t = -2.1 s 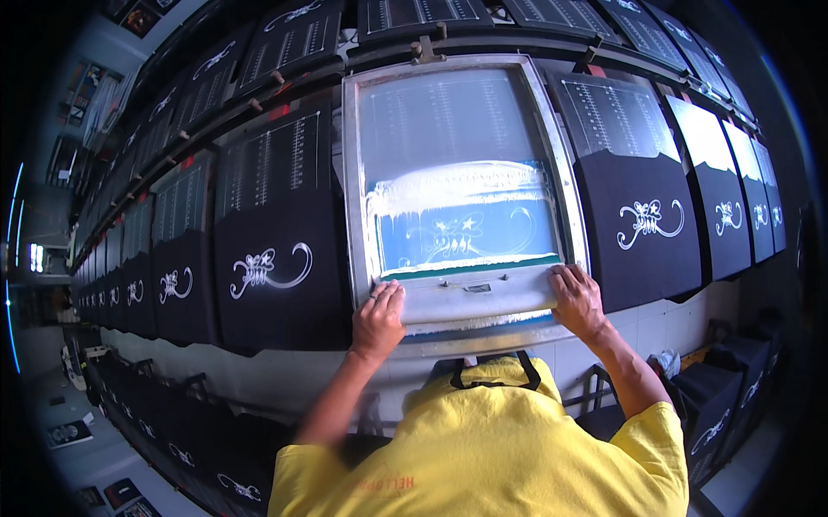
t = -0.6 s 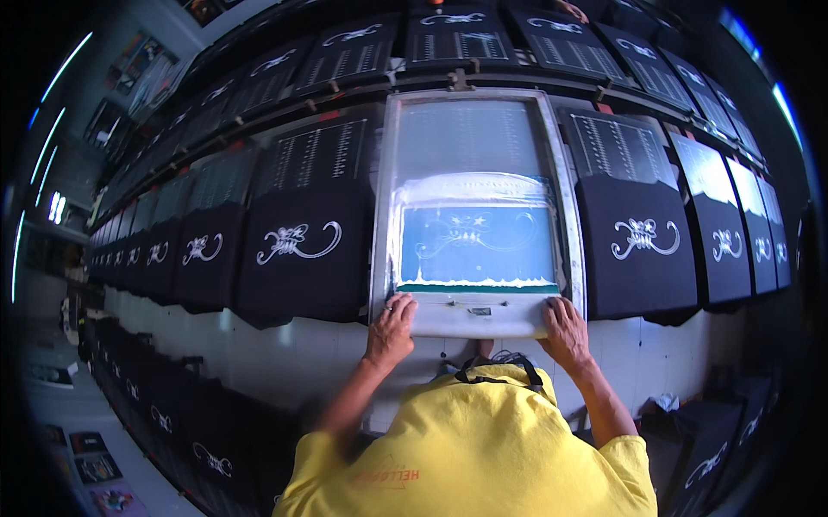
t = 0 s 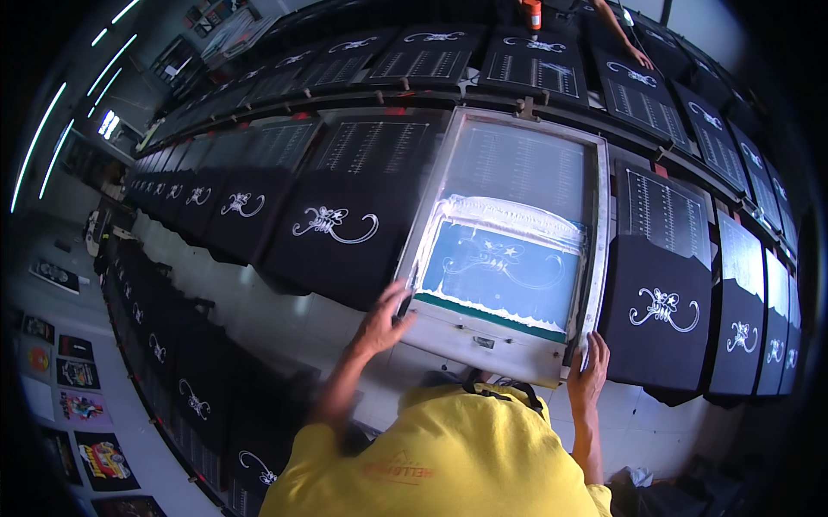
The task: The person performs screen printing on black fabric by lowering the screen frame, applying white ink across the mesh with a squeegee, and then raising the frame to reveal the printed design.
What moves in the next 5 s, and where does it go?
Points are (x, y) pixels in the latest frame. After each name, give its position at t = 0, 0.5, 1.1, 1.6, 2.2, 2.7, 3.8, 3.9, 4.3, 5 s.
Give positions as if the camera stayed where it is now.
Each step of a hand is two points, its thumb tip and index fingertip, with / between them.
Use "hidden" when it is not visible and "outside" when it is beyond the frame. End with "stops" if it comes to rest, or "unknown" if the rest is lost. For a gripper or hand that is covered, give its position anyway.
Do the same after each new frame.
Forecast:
metal screen printing frame with blue mesh: (512, 233) (512, 231) (514, 229) (571, 241) (658, 275) (656, 269) (648, 275) (647, 272) (656, 276) (656, 277)
metal squeegee with green blade: (484, 340) (484, 340) (484, 340) (484, 340) (484, 340) (484, 340) (484, 340) (484, 340) (484, 340) (656, 362)
left hand: (412, 316)/(406, 290) (393, 280)/(386, 290) (393, 273)/(388, 287) (433, 295)/(432, 296) (568, 329)/(558, 333) (571, 324)/(562, 329) (568, 326)/(557, 332) (570, 325)/(558, 333) (582, 327)/(572, 328) (626, 386)/(629, 399)
right hand: (577, 354)/(587, 337) (591, 340)/(593, 332) (596, 337)/(596, 328) (647, 352)/(645, 341) (705, 372)/(704, 363) (707, 361)/(705, 354) (698, 362)/(696, 356) (699, 361)/(697, 356) (706, 358)/(711, 348) (673, 374)/(676, 360)

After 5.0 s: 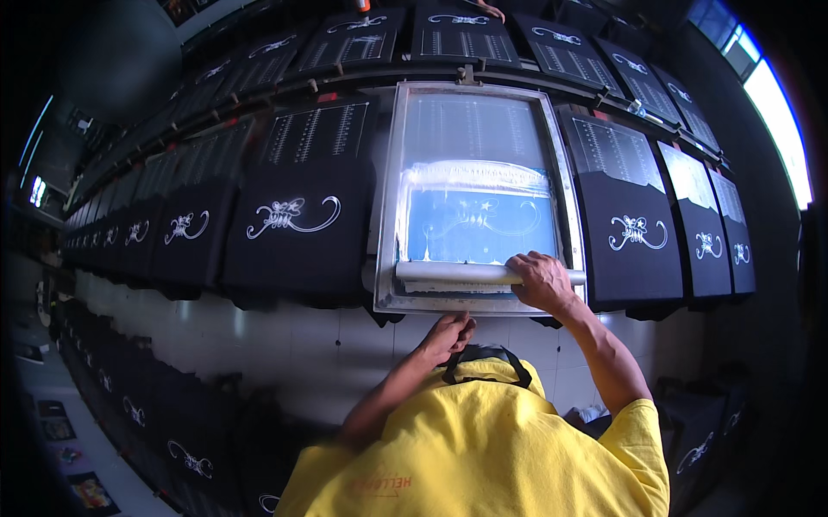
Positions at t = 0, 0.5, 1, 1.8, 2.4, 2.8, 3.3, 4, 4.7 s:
metal squeegee with green blade: (484, 275) (485, 300) (483, 294) (483, 293) (478, 251) (475, 197) (480, 222) (481, 293) (641, 298)
left hand: (466, 311)/(476, 325) (468, 324)/(467, 325) (467, 322)/(469, 332) (406, 298)/(417, 281) (406, 241)/(417, 229) (407, 190)/(414, 187) (405, 213)/(415, 207) (414, 312)/(420, 287) (363, 263)/(360, 264)
right hand: (517, 284)/(514, 268) (516, 313)/(513, 297) (513, 307)/(511, 291) (552, 308)/(552, 288) (548, 260)/(547, 243) (549, 197)/(546, 193) (561, 228)/(560, 220) (529, 329)/(546, 290) (573, 275)/(574, 266)

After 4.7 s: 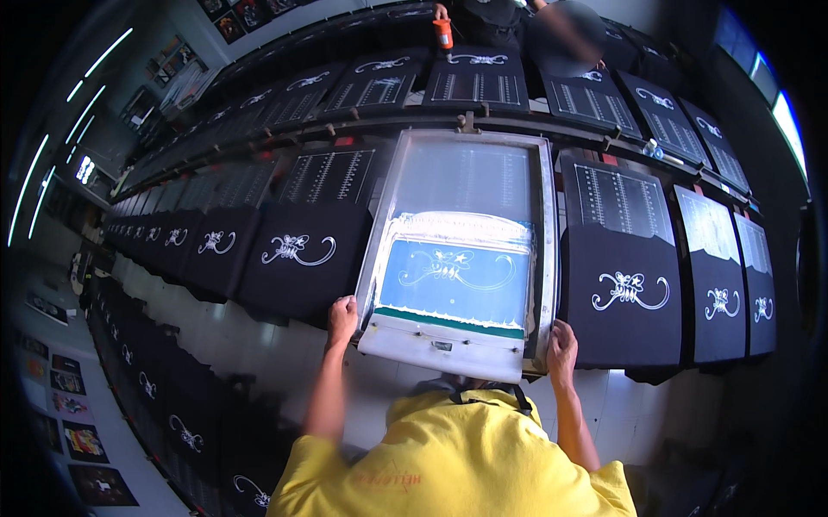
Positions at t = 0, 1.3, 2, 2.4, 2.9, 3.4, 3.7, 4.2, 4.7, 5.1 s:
metal screen printing frame with blue mesh: (462, 240) (547, 247) (625, 263) (621, 258) (621, 259) (615, 261) (627, 261) stops
metal squeegee with green blade: (442, 345) (442, 345) (442, 345) (442, 345) (442, 345) (442, 345) (442, 345) (601, 343) (601, 308) (596, 267)
left hand: (352, 298)/(351, 299) (420, 314)/(422, 317) (532, 323)/(526, 327) (533, 317)/(525, 326) (529, 320)/(524, 325) (527, 320)/(520, 329) (542, 321)/(532, 323) (606, 392)/(603, 402) (611, 374)/(615, 380) (606, 375)/(609, 386)
right hand: (551, 332)/(554, 322) (635, 326)/(633, 320) (686, 330)/(683, 324) (683, 325)/(680, 319) (680, 325)/(678, 319) (679, 324)/(676, 319) (679, 326)/(684, 315) (652, 367)/(646, 342) (645, 329)/(648, 312) (638, 284)/(639, 269)

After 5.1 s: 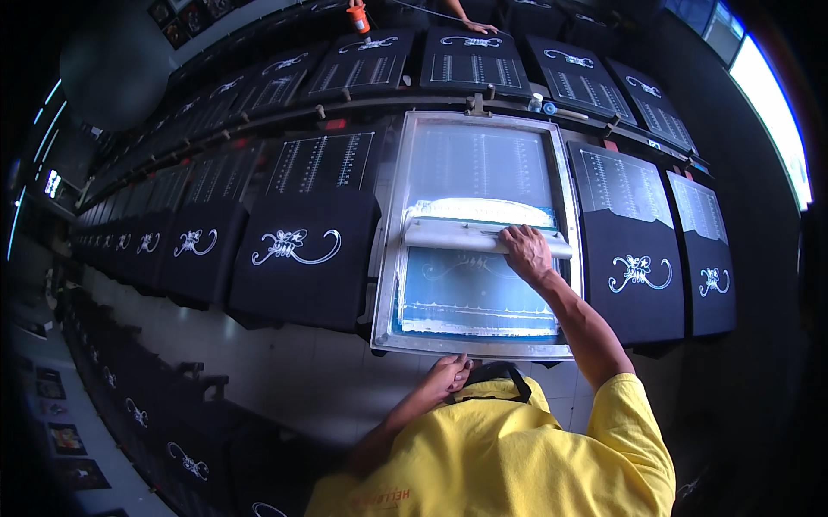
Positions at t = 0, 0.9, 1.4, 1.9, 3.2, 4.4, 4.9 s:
metal squeegee with green blade: (481, 238) (484, 319) (485, 328) (483, 324) (480, 336) (475, 250) (473, 330)
left hand: (465, 354)/(469, 367) (466, 354)/(466, 364) (468, 359)/(468, 367) (467, 363)/(471, 367) (408, 325)/(415, 315) (403, 249)/(415, 240) (401, 342)/(412, 324)
right hand: (506, 252)/(504, 235) (513, 329)/(508, 313) (514, 337)/(507, 325) (511, 337)/(504, 323) (552, 338)/(549, 324) (562, 262)/(561, 255) (530, 360)/(540, 331)

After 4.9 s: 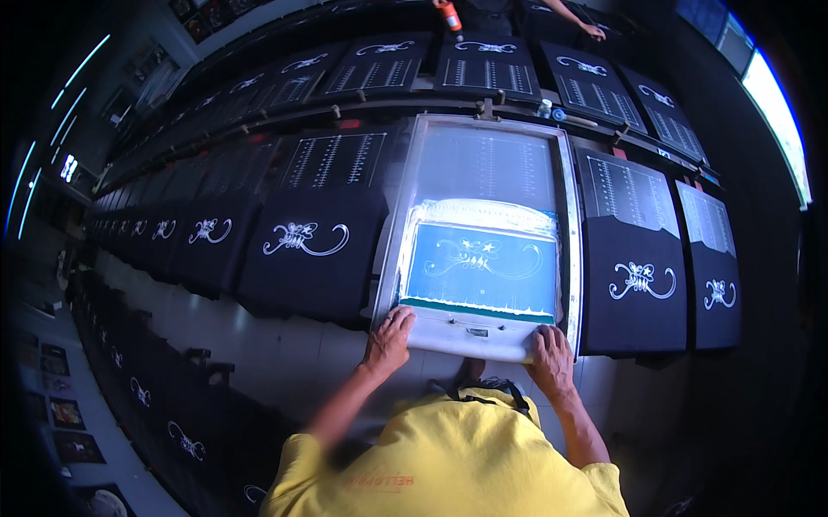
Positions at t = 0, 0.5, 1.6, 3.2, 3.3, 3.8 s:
metal screen printing frame with blue mesh: (484, 226) (484, 226) (486, 230) (641, 252) stops
metal squeegee with green blade: (475, 331) (479, 335) (624, 346) stops
left hand: (401, 335)/(412, 318) (417, 340)/(413, 318) (373, 283)/(372, 298) (558, 307)/(549, 311) stops
right hand: (527, 362)/(538, 334) (556, 342)/(564, 322) (581, 314)/(579, 310) (691, 321)/(687, 318) stops

